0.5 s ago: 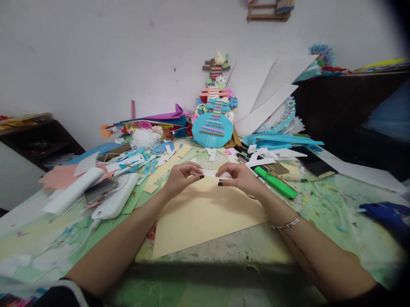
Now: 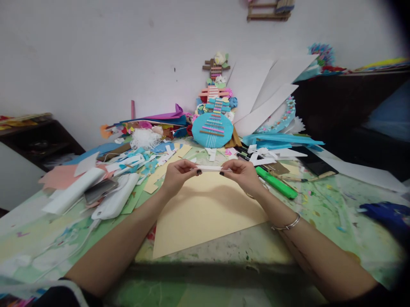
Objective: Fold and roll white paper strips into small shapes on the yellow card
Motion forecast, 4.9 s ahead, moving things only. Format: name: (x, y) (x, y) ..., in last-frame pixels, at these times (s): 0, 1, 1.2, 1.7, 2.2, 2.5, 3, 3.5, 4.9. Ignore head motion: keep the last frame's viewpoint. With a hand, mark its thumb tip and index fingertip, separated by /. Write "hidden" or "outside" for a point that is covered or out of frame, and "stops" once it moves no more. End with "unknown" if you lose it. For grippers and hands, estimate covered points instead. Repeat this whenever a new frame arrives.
folded white paper strip: (209, 168) (211, 164) (211, 164) (213, 164) (212, 165) (213, 165) (212, 166) (214, 166) (201, 170)
left hand: (200, 171)/(197, 169) (201, 171)/(199, 163) (201, 170)/(201, 162) (200, 169)/(203, 163) (203, 173)/(203, 163) (202, 172)/(202, 167) (200, 171)/(202, 167) (201, 174)/(202, 170) (208, 173)/(210, 172)
right hand: (222, 173)/(223, 171) (228, 164)/(229, 163) (229, 163)/(231, 161) (228, 165)/(230, 159) (224, 170)/(224, 165) (224, 169)/(224, 165) (225, 167)/(224, 163) (224, 170)/(224, 162) (210, 176)/(211, 175)

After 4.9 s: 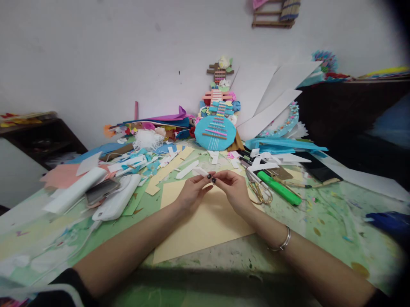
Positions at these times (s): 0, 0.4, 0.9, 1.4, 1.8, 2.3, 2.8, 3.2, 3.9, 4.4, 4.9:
folded white paper strip: (204, 173) (206, 183) (213, 184) (200, 187) (177, 173) (159, 160) (184, 167) (191, 173) (192, 172) (190, 170) (181, 165)
folded white paper strip: (187, 170) (187, 170) (187, 170) (187, 170) (192, 167) (191, 167) (196, 166) (197, 168) (199, 168) (194, 179) (189, 171)
left hand: (211, 177)/(213, 175) (210, 176)/(209, 180) (219, 187)/(215, 193) (214, 182)/(204, 186) (185, 159)/(175, 171) (171, 151)/(167, 160) (201, 173)/(196, 173) (196, 174)/(194, 177) (195, 176)/(196, 177) (203, 179)/(202, 181) (191, 164)/(198, 167)
right hand: (213, 180)/(214, 178) (218, 174)/(216, 170) (219, 174)/(213, 168) (214, 167)/(212, 163) (199, 167)/(195, 161) (203, 156)/(202, 155) (207, 155)/(205, 148) (206, 162)/(204, 156) (206, 168)/(202, 159) (205, 169)/(200, 164) (212, 154)/(213, 154)

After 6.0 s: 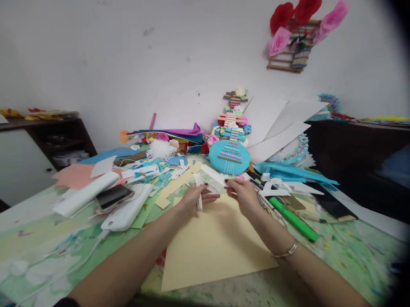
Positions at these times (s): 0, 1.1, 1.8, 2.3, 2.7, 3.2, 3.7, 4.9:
folded white paper strip: (199, 191) (202, 185) (218, 194) (220, 205) (223, 211) (223, 207) (221, 210) (221, 206)
folded white paper strip: (201, 196) (206, 182) (218, 194) hidden hidden hidden hidden hidden
folded white paper strip: (213, 175) (215, 190) (221, 208) hidden hidden hidden hidden hidden
left hand: (209, 186)/(213, 185) (215, 187)/(214, 191) (223, 207)/(224, 207) (230, 209)/(230, 214) (232, 219)/(235, 223) (231, 215)/(231, 218) (229, 213)/(225, 222) (228, 209)/(231, 218)
right hand: (226, 181)/(226, 184) (222, 194)/(219, 190) (224, 194)/(221, 188) (228, 194)/(223, 179) (227, 193)/(220, 186) (237, 190)/(228, 181) (239, 203)/(232, 197) (236, 197)/(230, 191)

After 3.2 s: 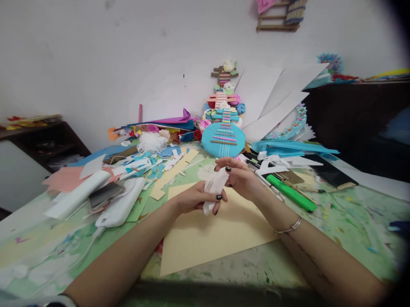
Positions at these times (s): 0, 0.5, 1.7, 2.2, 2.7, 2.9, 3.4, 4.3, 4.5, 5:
folded white paper strip: (215, 191) (212, 194) (213, 190) (211, 188) (210, 184) (210, 182) (211, 183) stops
left hand: (222, 198)/(225, 201) (220, 196)/(218, 206) (220, 192)/(225, 200) (218, 183)/(225, 192) (218, 183)/(222, 190) (218, 183)/(221, 188) (221, 188)/(223, 192) (222, 196)/(223, 193) (222, 197)/(223, 193) (217, 194)/(223, 192)
right hand: (227, 171)/(217, 164) (230, 184)/(223, 179) (227, 179)/(221, 173) (226, 178)/(219, 171) (229, 171)/(221, 166) (231, 171)/(226, 165) (230, 173)/(228, 173) (230, 172)/(227, 176) (229, 173)/(227, 177) (231, 176)/(227, 176)

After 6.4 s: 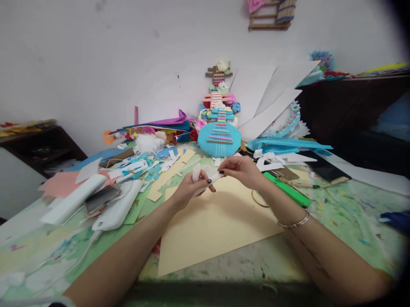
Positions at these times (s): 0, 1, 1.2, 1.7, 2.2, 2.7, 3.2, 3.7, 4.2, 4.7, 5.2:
folded white paper strip: (202, 180) (204, 193) (205, 192) (205, 197) (203, 195) (212, 184) stops
left hand: (211, 179)/(208, 181) (218, 198)/(213, 195) (217, 196)/(208, 193) (215, 197)/(216, 195) (209, 194)/(209, 195) (207, 187)/(212, 181) (207, 186)/(211, 183) (203, 187)/(208, 181) (199, 187)/(199, 186) (197, 188)/(200, 187) (204, 189)/(205, 187)
right hand: (222, 172)/(220, 171) (224, 174)/(216, 184) (224, 173)/(216, 182) (216, 175)/(210, 181) (215, 181)/(211, 183) (223, 184)/(212, 181) (222, 185)/(210, 182) (224, 183)/(217, 182) (226, 181)/(217, 182) (225, 182)/(216, 183) (223, 183)/(217, 183)

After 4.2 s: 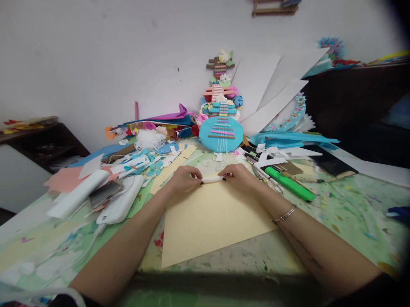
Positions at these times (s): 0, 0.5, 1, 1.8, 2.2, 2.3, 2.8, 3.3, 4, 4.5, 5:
folded white paper strip: (212, 179) (211, 180) (213, 181) (214, 181) (212, 180) (212, 180) (212, 179) (207, 182) (203, 174) (194, 188) (194, 184)
left hand: (201, 182)/(201, 181) (199, 183)/(202, 182) (206, 184)/(207, 182) (208, 187)/(209, 185) (201, 184)/(204, 186) (201, 182)/(203, 184) (198, 180)/(204, 182) (201, 182)/(205, 184) (208, 190)/(217, 176) (210, 172)/(202, 178) (200, 162)/(194, 175)
right hand: (228, 176)/(219, 176) (227, 177)/(218, 178) (225, 177)/(219, 178) (227, 176)/(219, 177) (227, 177)/(219, 177) (228, 177)/(219, 177) (224, 177)/(218, 179) (214, 181)/(209, 183) (206, 183)/(204, 188) (221, 150)/(217, 150) (218, 153)/(219, 155)

